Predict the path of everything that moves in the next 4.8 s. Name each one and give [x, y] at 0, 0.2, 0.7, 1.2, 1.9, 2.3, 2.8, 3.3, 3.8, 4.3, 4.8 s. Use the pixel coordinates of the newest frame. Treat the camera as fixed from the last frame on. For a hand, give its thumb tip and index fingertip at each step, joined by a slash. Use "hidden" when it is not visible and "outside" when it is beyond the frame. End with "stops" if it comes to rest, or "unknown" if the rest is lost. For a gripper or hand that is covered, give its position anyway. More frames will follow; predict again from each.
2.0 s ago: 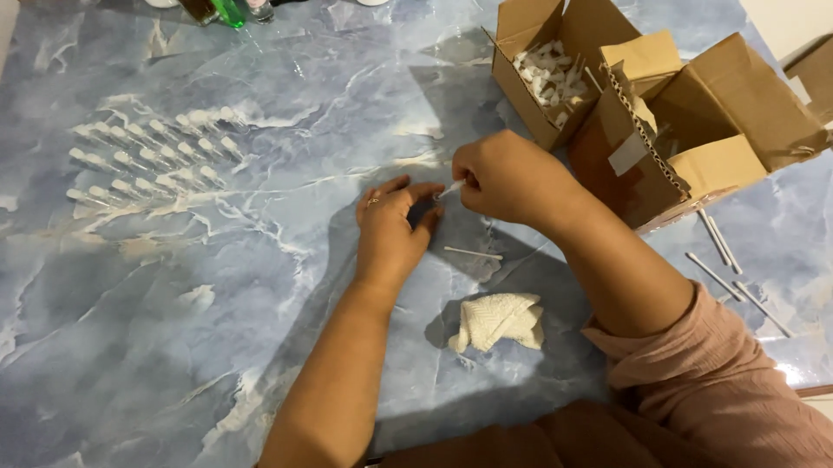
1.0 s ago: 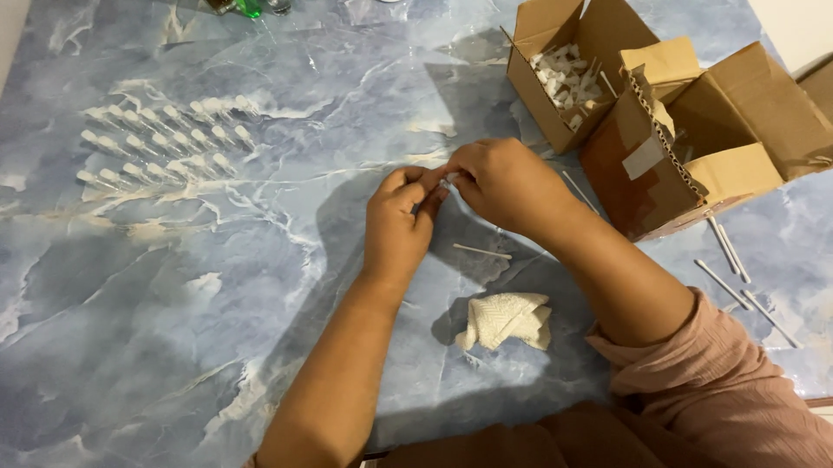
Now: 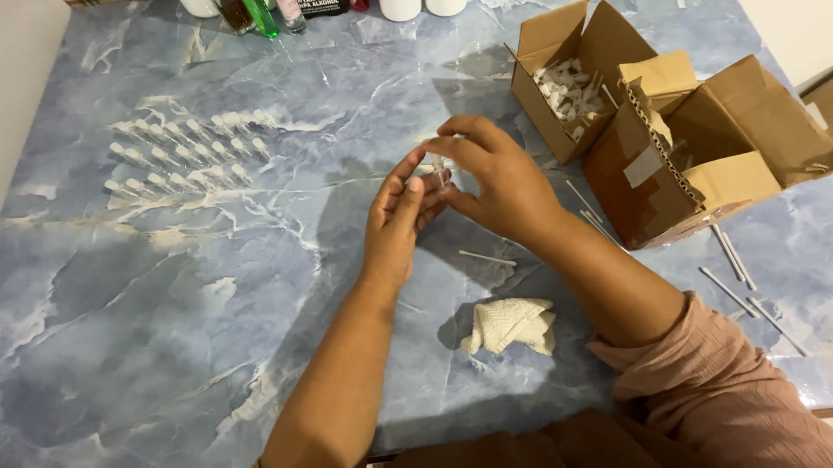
small clear glass vial: [440, 173] [450, 157] [453, 156] [443, 171] [433, 183] [444, 172] [436, 177] [433, 178] [407, 179] [264, 164] [263, 181]
white spray cap with dip tube: [433, 156] [447, 138] [451, 138] [438, 156] [428, 168] [439, 157] [432, 161] [427, 163] [410, 162] [259, 145] [255, 168]
left hand: [417, 179]/[419, 151] [413, 177]/[419, 155] [433, 184]/[431, 159] [428, 186]/[418, 155] [438, 197]/[403, 150] [431, 193]/[410, 156] [433, 188]/[424, 165] [435, 189]/[421, 163] [409, 179]/[404, 160] [262, 181]/[259, 152] [268, 205]/[259, 178]
right hand: [446, 186]/[425, 145] [445, 167]/[436, 121] [446, 161]/[438, 123] [436, 176]/[422, 138] [436, 192]/[414, 156] [438, 180]/[427, 140] [444, 191]/[424, 146] [439, 193]/[418, 149] [421, 179]/[406, 142] [283, 157]/[268, 138] [276, 176]/[263, 160]

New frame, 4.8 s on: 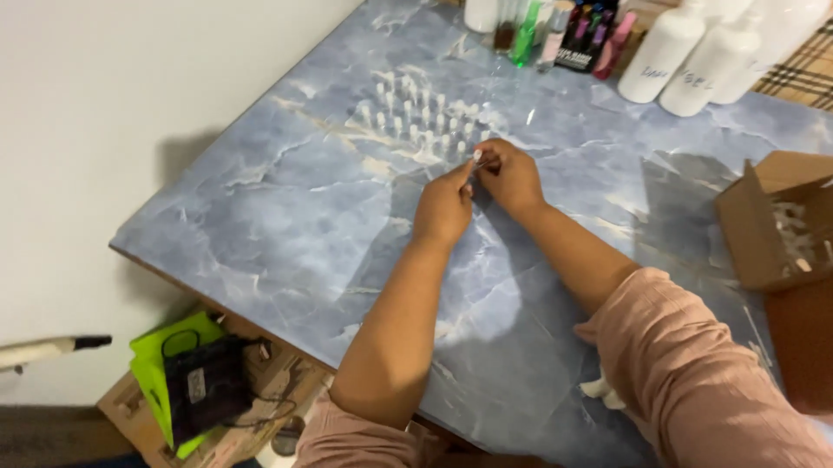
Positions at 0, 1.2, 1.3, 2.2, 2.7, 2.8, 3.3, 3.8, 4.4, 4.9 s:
left hand: [469, 188]/[474, 164] [473, 190]/[476, 184] [475, 189]/[478, 184] [658, 286]/[681, 262] [715, 282]/[738, 265] [808, 295]/[825, 277] outside outside outside outside
right hand: [476, 169]/[475, 152] [495, 173]/[495, 156] [497, 178]/[497, 160] [643, 289]/[646, 267] [725, 302]/[731, 281] outside outside outside outside outside

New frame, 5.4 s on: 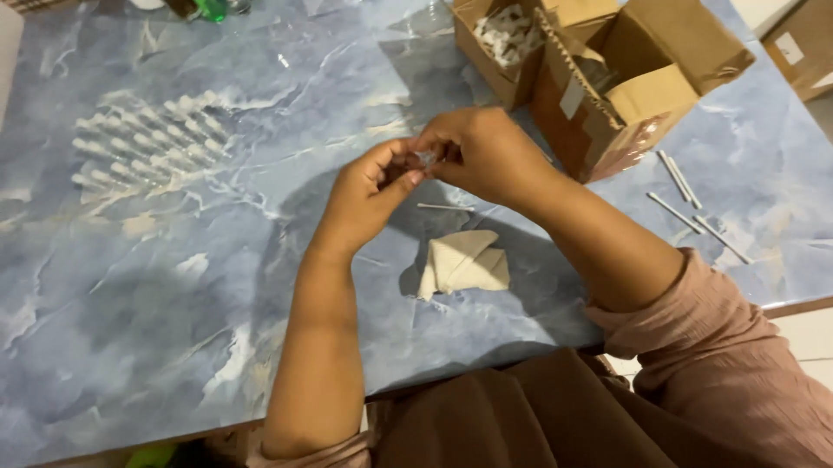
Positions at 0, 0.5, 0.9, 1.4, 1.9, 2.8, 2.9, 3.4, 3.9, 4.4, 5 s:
small clear glass vial: [422, 159] [394, 162] [377, 150] stops
white wiping cloth: [465, 264] [465, 264] [465, 264] [469, 271] [458, 160] [410, 144] stops
left hand: [422, 176]/[426, 144] [392, 167]/[396, 149] [380, 160]/[384, 142] [381, 159]/[384, 139] [379, 160]/[384, 139] [387, 159]/[383, 139] [385, 158]/[383, 142] [391, 159]/[386, 144] [381, 154]/[379, 140] [386, 158]/[382, 141] [387, 158]/[378, 137]
right hand: [429, 170]/[421, 149] [424, 180]/[416, 156] [431, 190]/[426, 176] [450, 271]/[450, 244] [440, 138]/[458, 138] [398, 163]/[400, 140] [396, 163]/[397, 143] [398, 153]/[400, 138] [397, 159]/[396, 146] [398, 153]/[400, 138] [399, 154]/[401, 140]

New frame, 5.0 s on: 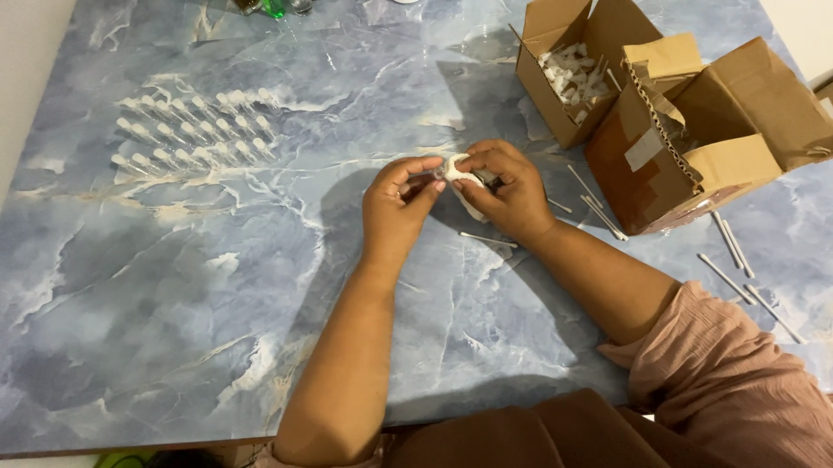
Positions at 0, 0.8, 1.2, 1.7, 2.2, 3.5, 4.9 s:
small clear glass vial: [433, 174] [436, 165] [429, 161] [415, 160] [439, 171] [436, 169] [434, 177]
left hand: [443, 182]/[437, 161] [441, 181]/[427, 142] [428, 173]/[417, 142] [415, 164]/[412, 145] [447, 185]/[439, 152] [443, 179]/[434, 154] [445, 181]/[440, 157]

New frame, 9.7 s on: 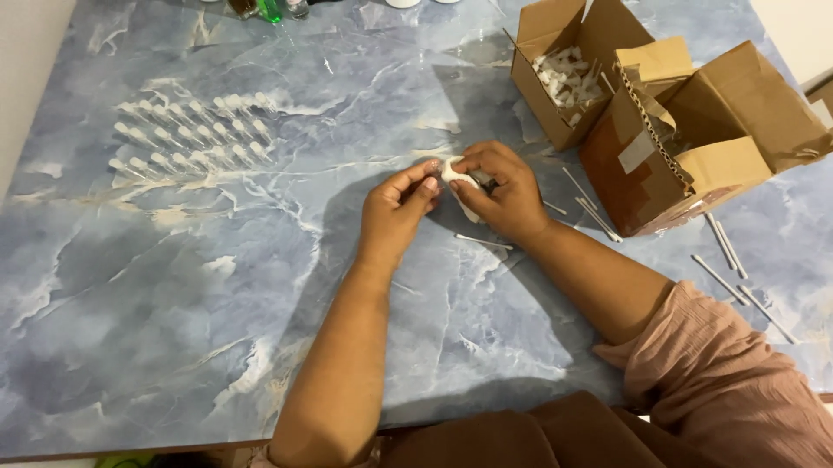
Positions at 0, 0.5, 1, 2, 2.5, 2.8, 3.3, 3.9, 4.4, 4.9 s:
left hand: [433, 178]/[432, 158] [432, 179]/[434, 160] [437, 182]/[429, 157] [448, 188]/[436, 168] [451, 186]/[433, 174] [441, 180]/[427, 168] [429, 176]/[419, 159] [435, 179]/[431, 154] stops

